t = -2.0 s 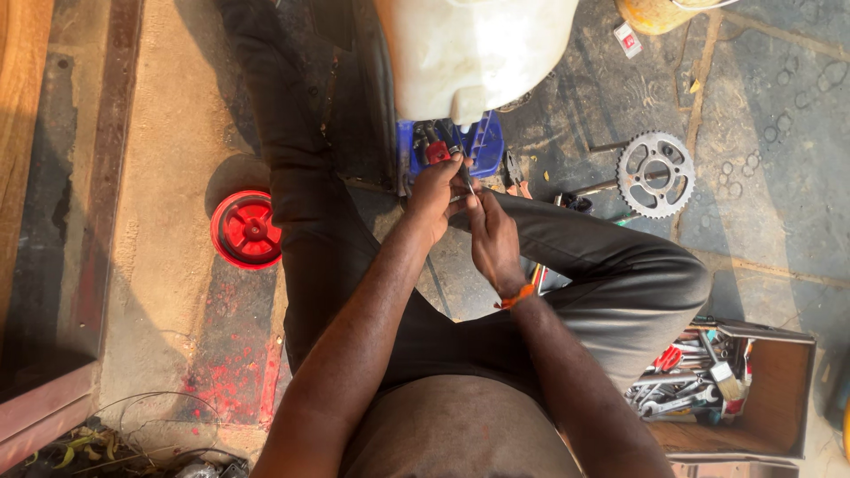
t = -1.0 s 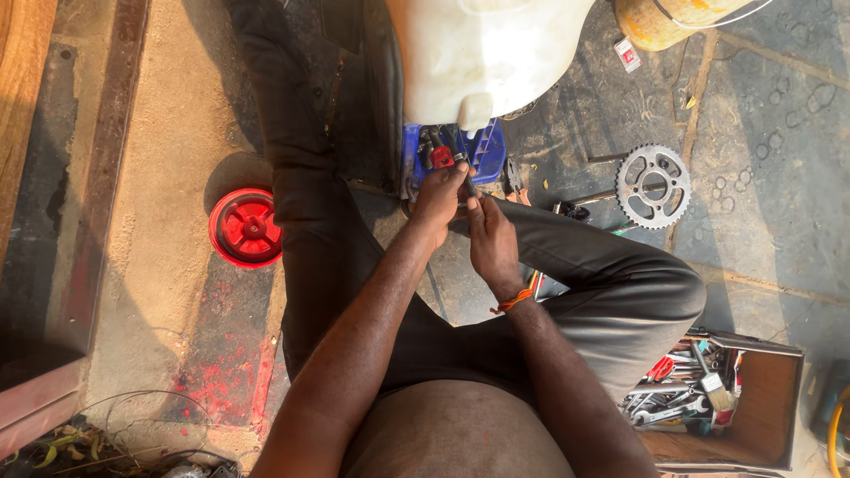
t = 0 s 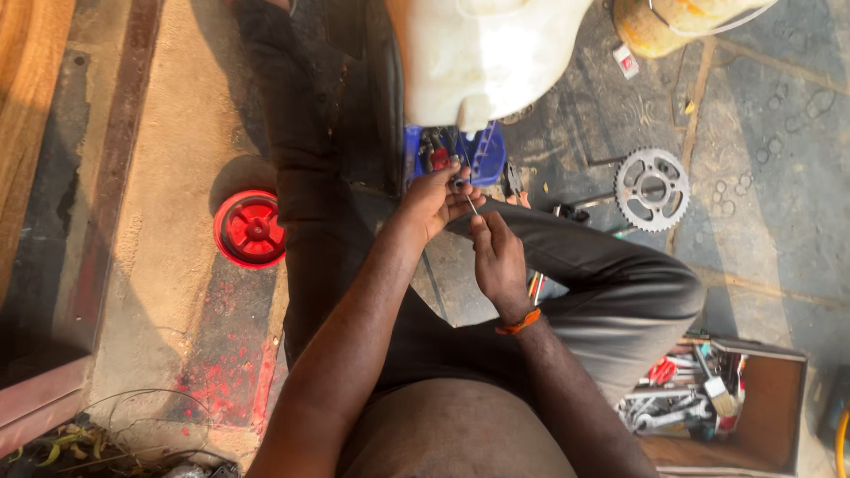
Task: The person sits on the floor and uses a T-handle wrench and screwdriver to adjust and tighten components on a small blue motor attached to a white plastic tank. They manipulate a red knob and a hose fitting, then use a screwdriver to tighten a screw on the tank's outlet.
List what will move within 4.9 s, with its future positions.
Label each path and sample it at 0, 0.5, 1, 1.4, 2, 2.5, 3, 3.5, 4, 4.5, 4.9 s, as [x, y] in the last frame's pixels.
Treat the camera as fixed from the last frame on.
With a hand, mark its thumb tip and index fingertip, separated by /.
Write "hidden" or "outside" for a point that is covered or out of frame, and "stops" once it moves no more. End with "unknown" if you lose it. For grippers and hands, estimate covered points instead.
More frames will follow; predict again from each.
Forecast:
green-handled screwdriver: [474, 210] [475, 198] [473, 197] [471, 197] [469, 196] [465, 195] [466, 203] [463, 226] [496, 212] [486, 194] [490, 229]
short black hose: [460, 179] [463, 179] [461, 178] [464, 177] [461, 175] [457, 174] [458, 170] [473, 157] [473, 157] [475, 158] [479, 169]
left hand: [454, 162]/[465, 176] [461, 167]/[472, 177] [462, 169]/[474, 177] [461, 169]/[475, 177] [458, 156]/[470, 170] [455, 160]/[466, 167] [456, 159]/[470, 174] [458, 191]/[473, 197] [446, 200]/[463, 215] [432, 205]/[442, 215] [444, 202]/[455, 214]
right hand: [478, 217]/[477, 234] [471, 201]/[466, 206] [474, 202]/[461, 225] [476, 198]/[463, 209] [468, 198]/[464, 200] [468, 202]/[463, 202] [470, 212]/[473, 223] [466, 233]/[470, 232] [506, 180]/[511, 210] [491, 163]/[503, 173] [505, 204]/[510, 216]

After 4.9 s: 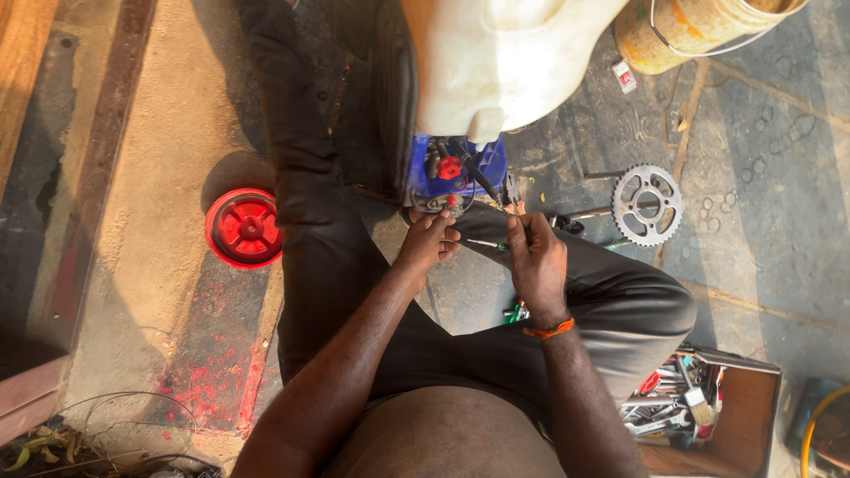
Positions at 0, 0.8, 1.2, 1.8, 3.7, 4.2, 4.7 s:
white plastic tank: [507, 65] [507, 65] [507, 65] [516, 72] [441, 88] stops
green-handled screwdriver: [494, 244] [466, 273] [406, 226] hidden hidden hidden hidden
short black hose: [486, 185] [487, 167] [487, 167] [487, 167] hidden hidden hidden
left hand: [446, 213]/[455, 225] [424, 237]/[454, 257] [420, 204]/[416, 221] [503, 13]/outside [436, 170]/[382, 127] stops
right hand: [511, 221]/[514, 233] [477, 265]/[482, 268] [506, 257]/[508, 257] [575, 233]/[569, 244] [689, 267]/[677, 276] [630, 271]/[628, 281] [632, 287]/[644, 277]

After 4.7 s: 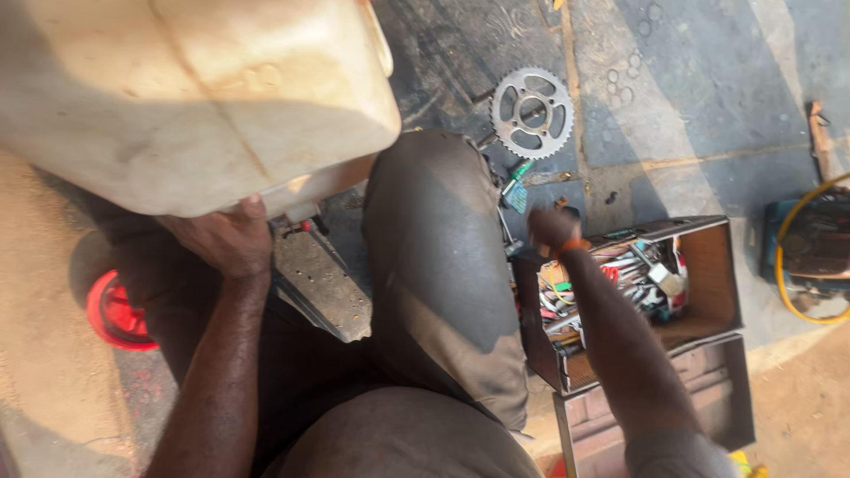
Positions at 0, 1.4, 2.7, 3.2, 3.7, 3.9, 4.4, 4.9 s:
white plastic tank: [212, 96] [215, 121] [195, 123] stops
green-handled screwdriver: hidden hidden [244, 285] [246, 283] [257, 290] [257, 287] [215, 290] [172, 293]
metal coil spring: hidden hidden [330, 252] [333, 244] [327, 247] [335, 245] [342, 250] [394, 211]
left hand: [253, 195]/[166, 171] [258, 190]/[163, 178] [294, 271]/[300, 250] [294, 266]/[297, 246] [299, 265]/[295, 246] [300, 261]/[298, 241] [308, 259]/[316, 272] [210, 250]/[220, 256]
right hand: [549, 201]/[558, 186] [526, 212]/[528, 214] [371, 258]/[365, 238] [378, 243]/[382, 224] [363, 259]/[360, 237] [366, 255]/[360, 235] [379, 243]/[381, 263] [401, 211]/[400, 229]

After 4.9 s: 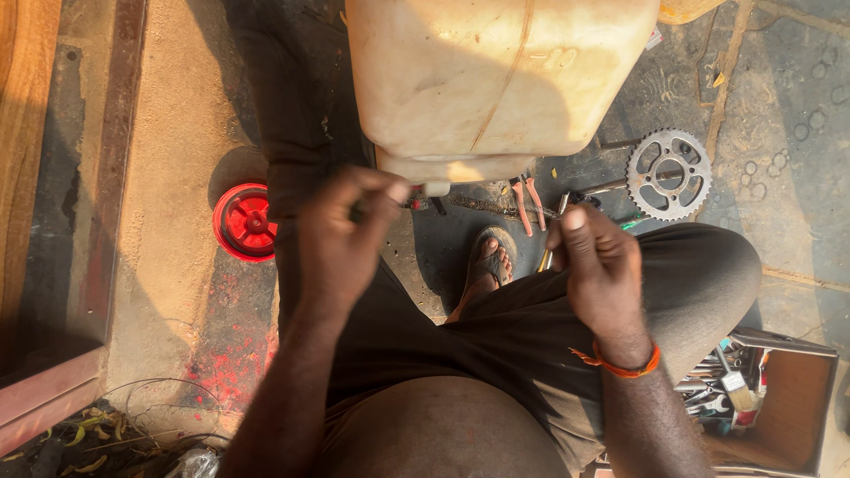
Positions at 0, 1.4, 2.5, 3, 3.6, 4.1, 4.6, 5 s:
green-handled screwdriver: [356, 212] [439, 290] hidden hidden hidden hidden hidden hidden
left hand: [402, 188]/[399, 197] [427, 221]/[449, 235] [443, 189]/[427, 187] [438, 192]/[424, 189] [432, 197]/[424, 196] [417, 193]/[413, 199] stops
right hand: [557, 217]/[545, 234] [444, 273]/[446, 254] [445, 211]/[457, 198] [441, 224]/[467, 192] [451, 208]/[456, 213] [454, 216]/[456, 206] [471, 202]/[489, 196] [460, 227]/[468, 223]

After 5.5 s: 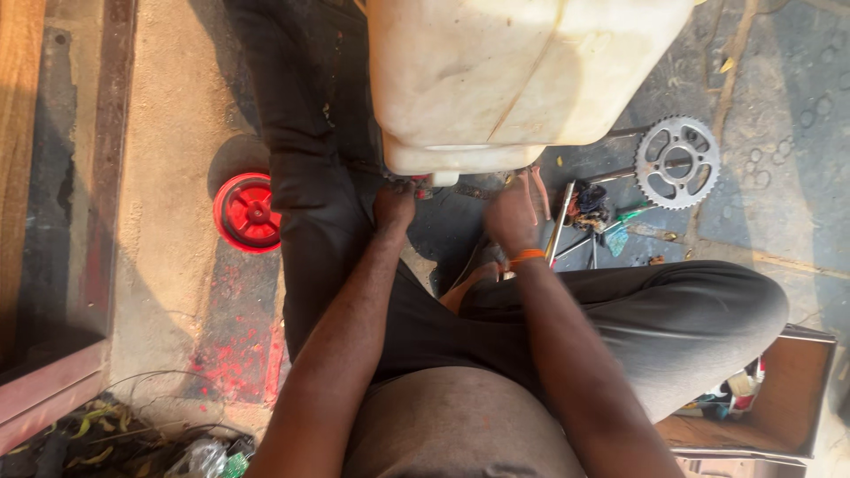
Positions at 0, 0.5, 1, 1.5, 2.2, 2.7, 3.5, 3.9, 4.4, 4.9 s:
green-handled screwdriver: hidden hidden hidden [429, 238] [439, 238] [451, 230] [442, 242] stops
metal coil spring: hidden hidden hidden hidden hidden hidden [478, 199] [472, 213] [463, 212] hidden
left hand: [418, 170]/[413, 180] [418, 168]/[415, 181] [427, 167]/[424, 185] [436, 174]/[445, 190] [434, 170]/[456, 190] [445, 194]/[454, 199] [437, 183]/[453, 195] [445, 183]/[455, 194] stops
right hand: [493, 192]/[511, 178] [480, 211]/[476, 190] [495, 199]/[504, 181] [479, 190]/[486, 185] [458, 214]/[468, 210] [459, 225]/[464, 218] [498, 215]/[504, 210] [491, 222]/[495, 218] [475, 221]/[481, 218] [456, 212]/[464, 204]

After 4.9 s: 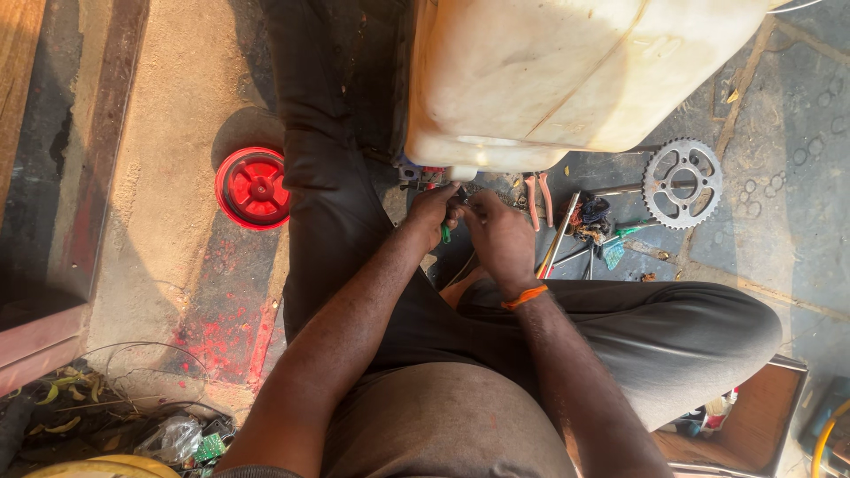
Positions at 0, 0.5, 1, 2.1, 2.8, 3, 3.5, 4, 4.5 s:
right hand: [467, 208]/[475, 202] [473, 211]/[473, 203] [462, 221]/[466, 215] [472, 202]/[486, 221] [467, 200]/[472, 217] [466, 212]/[480, 214] [470, 205]/[478, 213] [474, 208]/[467, 202] [470, 208]/[464, 202]

